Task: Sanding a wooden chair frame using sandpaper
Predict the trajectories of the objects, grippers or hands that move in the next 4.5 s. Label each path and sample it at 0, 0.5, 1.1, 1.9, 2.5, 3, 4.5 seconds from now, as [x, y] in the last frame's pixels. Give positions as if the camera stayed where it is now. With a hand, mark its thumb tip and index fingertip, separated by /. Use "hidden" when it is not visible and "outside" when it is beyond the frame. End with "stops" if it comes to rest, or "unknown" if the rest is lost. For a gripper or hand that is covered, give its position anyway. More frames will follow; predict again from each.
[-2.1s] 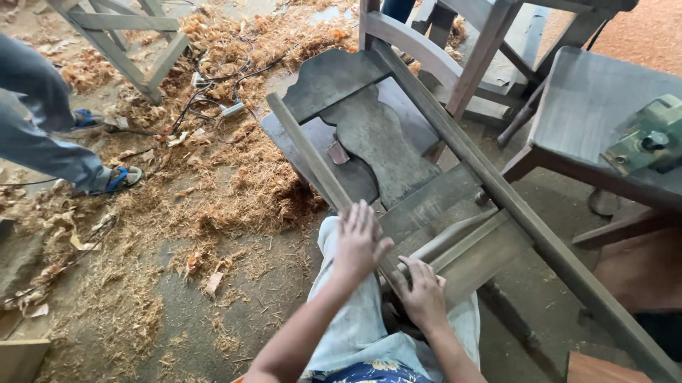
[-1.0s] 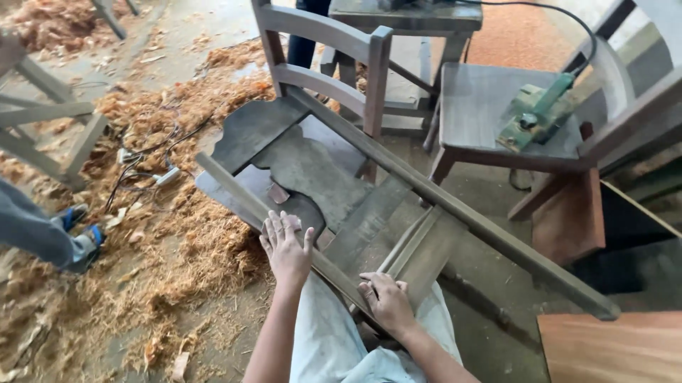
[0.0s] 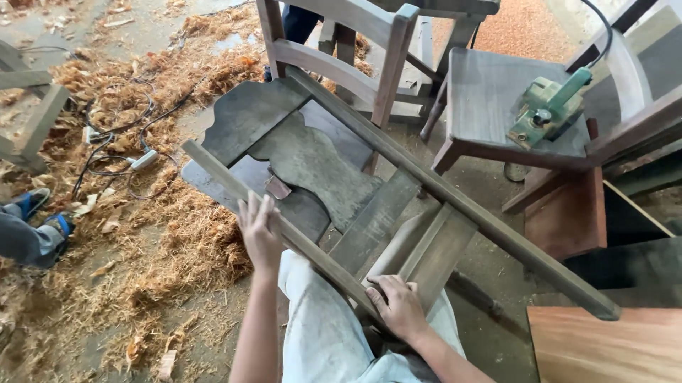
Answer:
left hand: [277, 209]/[269, 196] [333, 257]/[334, 244] [340, 258]/[344, 249] [312, 226]/[318, 219] [297, 223]/[297, 207] [291, 220]/[293, 205] [341, 275]/[335, 261]
right hand: [368, 290]/[367, 282] [368, 288]/[366, 282] [371, 289]/[368, 283] [375, 288]/[375, 270] [376, 288]/[372, 273] [375, 288]/[371, 273] [361, 287]/[364, 285]

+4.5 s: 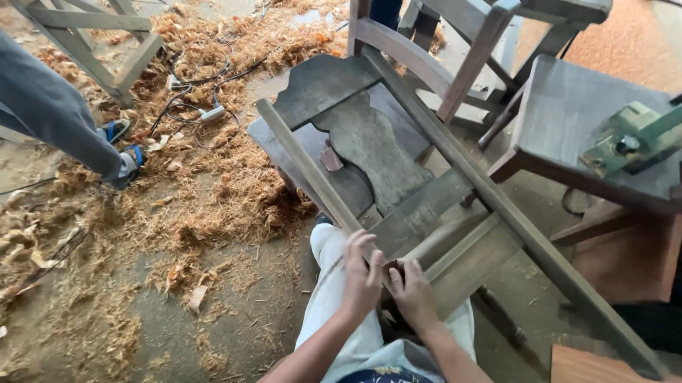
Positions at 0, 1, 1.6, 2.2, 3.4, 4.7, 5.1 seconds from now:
dark wooden chair back frame: [420, 213] [427, 204] [422, 207] [424, 210] [422, 208] [429, 204] [424, 197]
small reddish sandpaper piece: [391, 268] hidden hidden hidden hidden [355, 222] [350, 218]
left hand: [378, 251]/[375, 238] [317, 156]/[294, 142] [324, 165]/[286, 152] [325, 164]/[287, 155] [321, 162]/[291, 163] [362, 210]/[323, 201] [359, 208]/[317, 196]
right hand: [393, 270]/[395, 269] [366, 243]/[372, 222] [391, 266]/[391, 243] [400, 280]/[403, 257] [378, 264]/[381, 239] [374, 222]/[383, 198] [366, 223]/[374, 200]

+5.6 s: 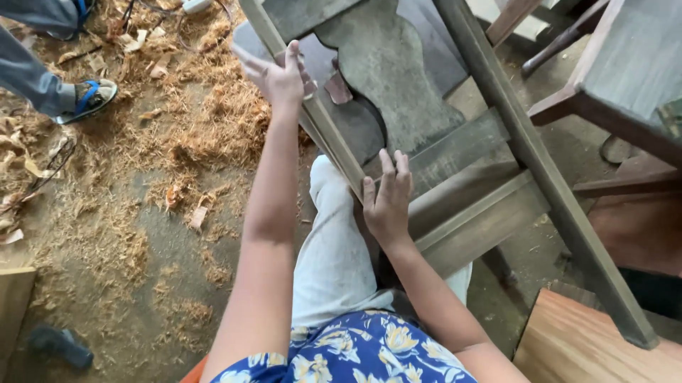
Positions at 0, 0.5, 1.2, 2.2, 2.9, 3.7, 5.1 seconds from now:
dark wooden chair back frame: [442, 157] [444, 154] [449, 154] [456, 160] [452, 171] [474, 173] [438, 167]
small reddish sandpaper piece: [302, 78] [312, 131] [290, 47] [279, 26] [331, 112] [410, 199] [369, 197]
left hand: [295, 42]/[227, 45] [311, 125]/[302, 119] [284, 44]/[256, 36] [274, 22]/[247, 11] [329, 112]/[292, 95] [418, 216]/[426, 198] [313, 83]/[284, 54]
right hand: [368, 179]/[382, 153] [358, 179]/[372, 152] [359, 182]/[373, 156] [360, 182]/[371, 159] [363, 185]/[379, 158] [414, 205]/[404, 197] [374, 217]/[358, 201]

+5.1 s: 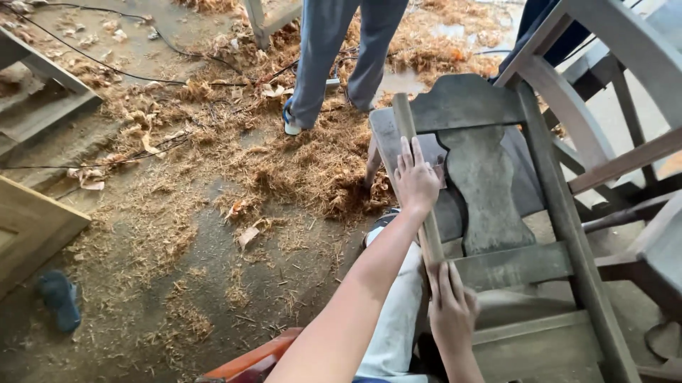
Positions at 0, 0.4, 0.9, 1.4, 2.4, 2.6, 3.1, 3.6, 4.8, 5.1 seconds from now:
small reddish sandpaper piece: [441, 267] [440, 289] hidden hidden [448, 292] hidden hidden hidden hidden hidden
right hand: [440, 287]/[431, 267] [437, 305]/[446, 289] [429, 264]/[427, 246] [427, 243]/[434, 225] [439, 314]/[450, 290] [424, 263]/[435, 240] [432, 274]/[439, 252] [431, 304]/[443, 277] [427, 289]/[437, 265] [436, 276]/[443, 255]

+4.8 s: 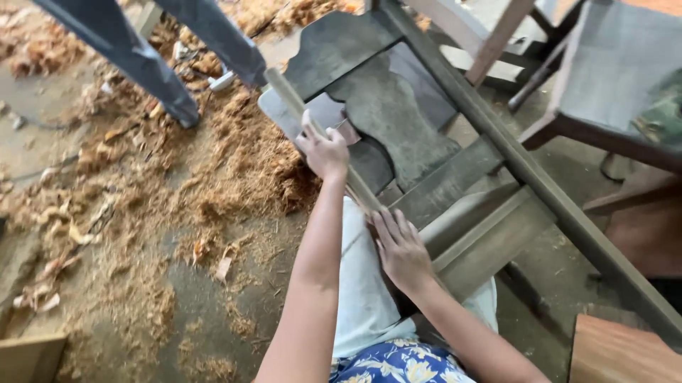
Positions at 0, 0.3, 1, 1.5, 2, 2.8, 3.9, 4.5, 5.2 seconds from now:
left hand: [329, 131]/[307, 117] [326, 132]/[303, 115] [328, 131]/[303, 114] [329, 129]/[302, 112] [332, 130]/[303, 111] [331, 128]/[304, 107] [325, 127]/[303, 116] [325, 129]/[301, 112] [358, 175]/[350, 152]
right hand: [377, 240]/[374, 215] [377, 226]/[374, 205] [376, 231]/[371, 210] [348, 199]/[345, 175] [356, 203]/[352, 181] [381, 228]/[375, 207] [366, 211]/[367, 191] [375, 231]/[373, 210] [407, 277]/[403, 254]

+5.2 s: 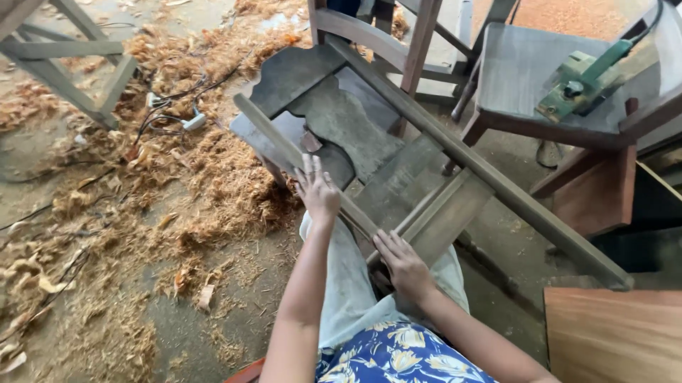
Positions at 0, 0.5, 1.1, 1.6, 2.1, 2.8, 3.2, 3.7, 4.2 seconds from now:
left hand: [326, 175]/[316, 157] [339, 181]/[338, 177] [337, 184]/[336, 174] [331, 144]/[327, 151] [317, 148]/[321, 142] [323, 153]/[321, 155] stops
right hand: [380, 258]/[373, 237] [349, 222]/[343, 202] [347, 220]/[344, 199] [383, 246]/[374, 230] [374, 233]/[349, 211] [370, 250]/[363, 227] [359, 230]/[353, 210] [377, 248]/[360, 227] [388, 282]/[384, 251]

